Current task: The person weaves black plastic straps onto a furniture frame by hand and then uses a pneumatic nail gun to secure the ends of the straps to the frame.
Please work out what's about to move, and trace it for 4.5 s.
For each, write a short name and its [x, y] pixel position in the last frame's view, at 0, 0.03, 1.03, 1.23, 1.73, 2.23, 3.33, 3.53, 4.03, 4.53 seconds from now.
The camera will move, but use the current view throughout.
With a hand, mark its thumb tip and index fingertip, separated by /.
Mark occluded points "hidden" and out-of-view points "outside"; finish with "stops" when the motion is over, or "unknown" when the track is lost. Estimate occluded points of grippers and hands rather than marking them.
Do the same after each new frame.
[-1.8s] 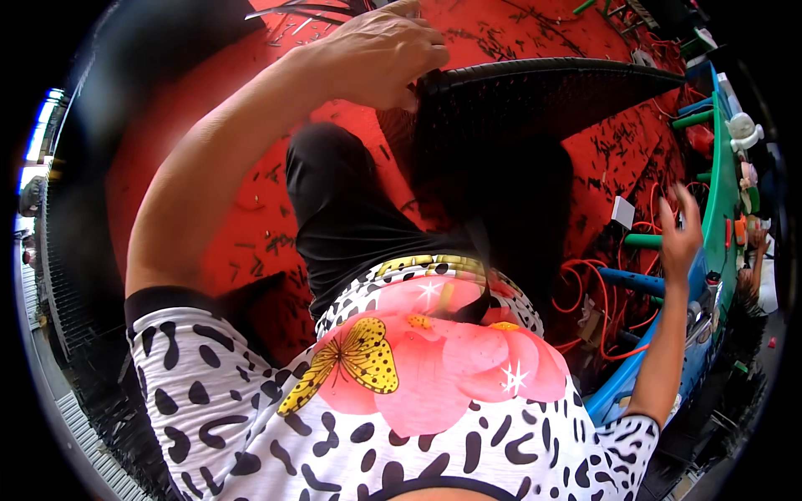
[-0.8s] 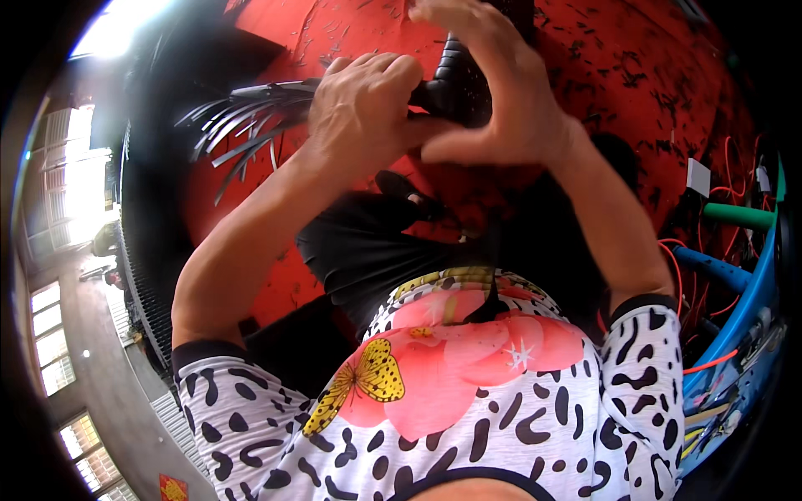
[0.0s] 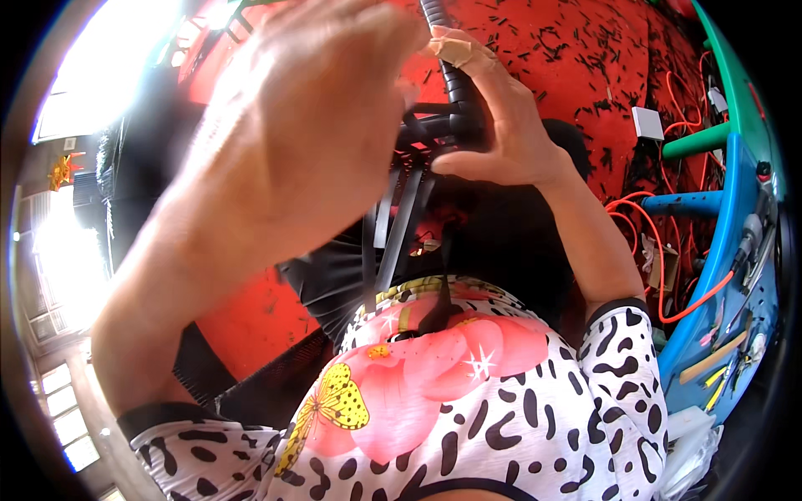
black woven furniture frame: [432, 132] [430, 132] [444, 83] [452, 85] [489, 112] [464, 120] [462, 130] [457, 129] [459, 132] [471, 130]
black plastic strap: hidden hidden [435, 74] [436, 68] [486, 88] [486, 89] [463, 84] [457, 84] [465, 86] [473, 91]
left hand: [380, 80]/[407, 36] [379, 61]/[411, 19] [414, 85]/[410, 73] [430, 71]/[418, 63] [479, 95]/[452, 84] [474, 91]/[450, 95] [457, 98]/[431, 98] [449, 97]/[429, 99] [453, 97]/[439, 104] [459, 99]/[436, 99]
right hand: [434, 140]/[432, 41] [430, 134]/[434, 39] [441, 92]/[448, 10] [461, 89]/[465, 15] [519, 104]/[548, 54] [514, 104]/[542, 45] [505, 98]/[514, 59] [500, 106]/[521, 60] [505, 109]/[518, 52] [498, 116]/[536, 65]

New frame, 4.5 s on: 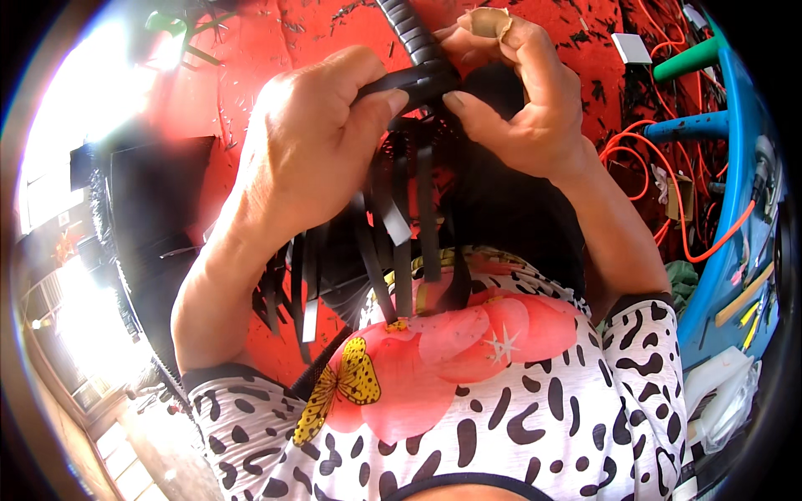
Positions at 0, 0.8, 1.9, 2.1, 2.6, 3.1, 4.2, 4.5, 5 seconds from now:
black woven furniture frame: [414, 125] [412, 109] [398, 114] [401, 116] [396, 117] [393, 131] [386, 140] [386, 136] [389, 130]
black plastic strap: [403, 78] [406, 65] [411, 63] [423, 64] [434, 64] [480, 83] [489, 84] [495, 81] [462, 52]
left hand: [390, 94]/[363, 102] [374, 73]/[378, 64] [369, 73]/[369, 71] [369, 80]/[365, 77] [369, 91]/[364, 81] [363, 115]/[355, 105] [352, 118]/[346, 108] [340, 119]/[339, 101] [339, 116]/[338, 101]
right hand: [445, 97]/[473, 21] [462, 68]/[465, 22] [451, 67]/[446, 21] [469, 63]/[457, 23] [473, 59]/[457, 39] [518, 80]/[504, 43] [422, 92]/[436, 58] [433, 95]/[442, 61] outside

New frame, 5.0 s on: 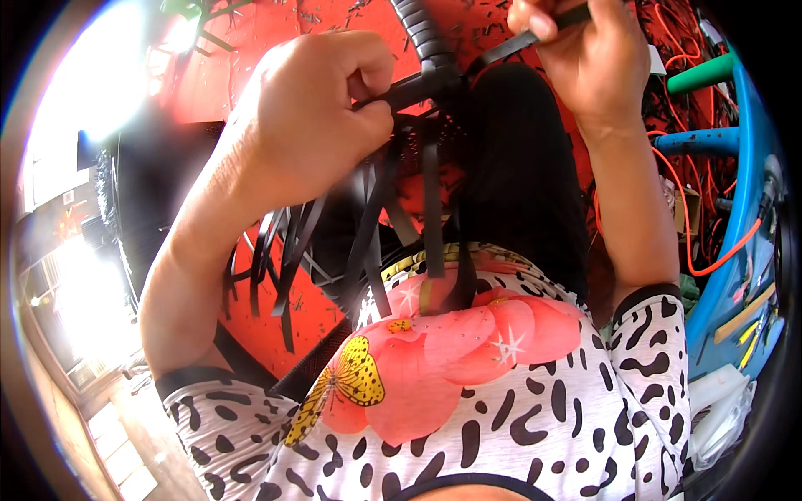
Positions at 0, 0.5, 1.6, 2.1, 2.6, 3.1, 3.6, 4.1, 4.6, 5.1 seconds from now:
black woven furniture frame: [420, 123] [425, 126] [395, 131] [402, 132] [398, 119] [431, 95] [435, 95] [435, 105] [436, 108] [439, 96]
black plastic strap: [504, 50] [445, 73] [382, 81] [384, 99] [380, 85] [399, 23] [485, 25] [479, 79] [473, 88] [475, 70]
left hand: [366, 104]/[366, 88] [406, 94]/[397, 85] [363, 85]/[364, 95] [369, 105]/[350, 115] [365, 90]/[347, 104] [356, 28]/[369, 9] [425, 54]/[418, 52] [414, 79]/[412, 64] [409, 91]/[432, 68] [401, 99]/[439, 73]
right hand: outside outside [441, 96]/[412, 58] [459, 49]/[435, 39] [481, 41]/[455, 23] [424, 13]/outside [519, 29]/outside [465, 97]/[462, 60] [477, 107]/[471, 70] [521, 39]/[492, 54]

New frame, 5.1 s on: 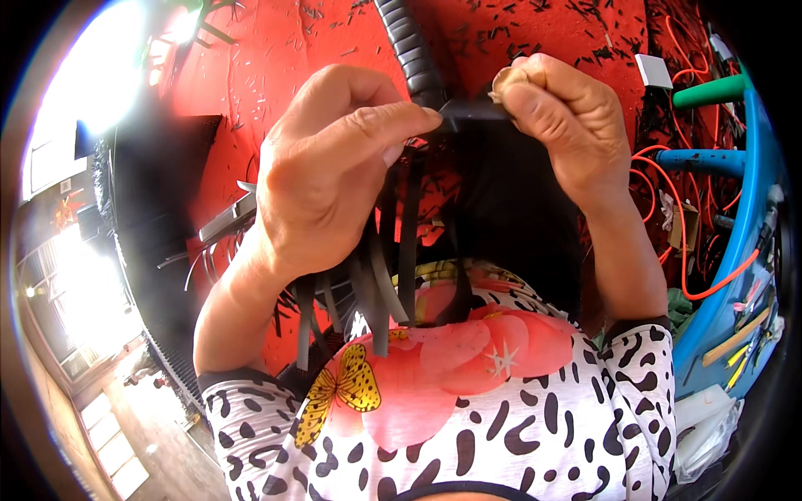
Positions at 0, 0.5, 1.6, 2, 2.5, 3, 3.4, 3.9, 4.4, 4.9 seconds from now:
black woven furniture frame: [426, 140] [431, 136] [409, 142] [393, 146] [387, 159] [364, 161] [358, 167] [384, 160] [408, 156] [405, 157]
black plastic strap: [470, 111] [475, 101] [442, 111] [443, 111] [426, 123] [386, 120] [359, 125] [326, 127] [388, 117] [398, 114]
left hand: [385, 138]/[427, 114] [393, 140]/[423, 107] [384, 121]/[387, 103] [389, 100]/[388, 110] [387, 111]/[385, 117] [359, 93]/[371, 99] [312, 123]/[320, 124] [233, 119]/[243, 99] [381, 138]/[370, 96] [376, 121]/[338, 140]
right hand: [528, 81]/[492, 89] [505, 96]/[528, 96] [454, 107]/[461, 94] [466, 98]/[455, 88] [437, 107]/[438, 101] [416, 125]/[413, 75] [442, 104]/[433, 38] [449, 138]/[456, 66] [440, 132]/[435, 83] [446, 141]/[430, 77]

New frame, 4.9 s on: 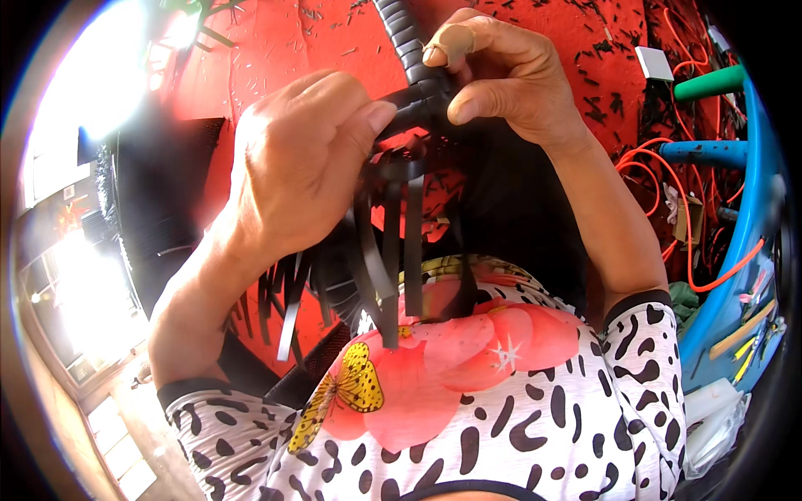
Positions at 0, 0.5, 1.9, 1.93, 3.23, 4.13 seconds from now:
black woven furniture frame: [411, 140] [411, 131] [385, 162] [381, 170] [357, 207] [369, 191]
black plastic strap: [403, 100] [396, 105] [380, 109] [375, 117] [347, 164] [364, 145]
left hand: [382, 107]/[345, 126] [365, 115]/[336, 139] [352, 123]/[334, 129] [349, 131]/[330, 137] [331, 168]/[314, 174] [342, 153]/[310, 176]
right hand: [451, 126]/[433, 65] [468, 115]/[442, 42] [409, 68]/[425, 38] [398, 84]/[416, 47] [392, 174]/[389, 107] [412, 152]/[392, 90]

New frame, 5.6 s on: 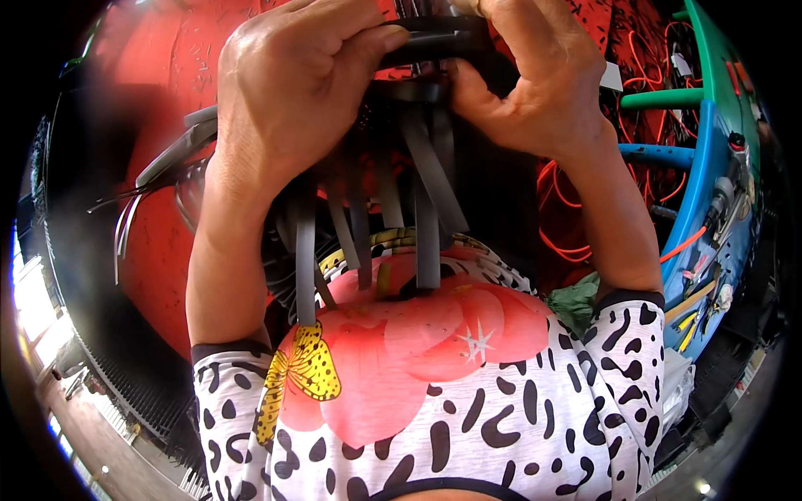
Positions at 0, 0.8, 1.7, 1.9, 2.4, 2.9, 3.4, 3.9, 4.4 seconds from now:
black woven furniture frame: [407, 90] [349, 125] [306, 134] [286, 144] [259, 152] [273, 136] [254, 138] [266, 130] [279, 148]
black plastic strap: [429, 25] [339, 62] [294, 98] [273, 110] [256, 120] [255, 119] [240, 113] [250, 107] [259, 120]
left hand: [391, 36]/[351, 45] [349, 63]/[319, 57] [275, 122]/[266, 101] [239, 117]/[231, 103] [221, 143]/[215, 116] [220, 283]/[237, 256] [206, 130]/[213, 103] [222, 120]/[223, 104] [224, 132]/[215, 128]
right hand: [460, 50]/outside [401, 65]/[378, 31] [371, 81]/[347, 72] [367, 80]/[334, 73] [358, 88]/[319, 78] [365, 80]/[320, 72] [340, 81]/[298, 60] [352, 85]/[318, 62] [373, 96]/[341, 76]

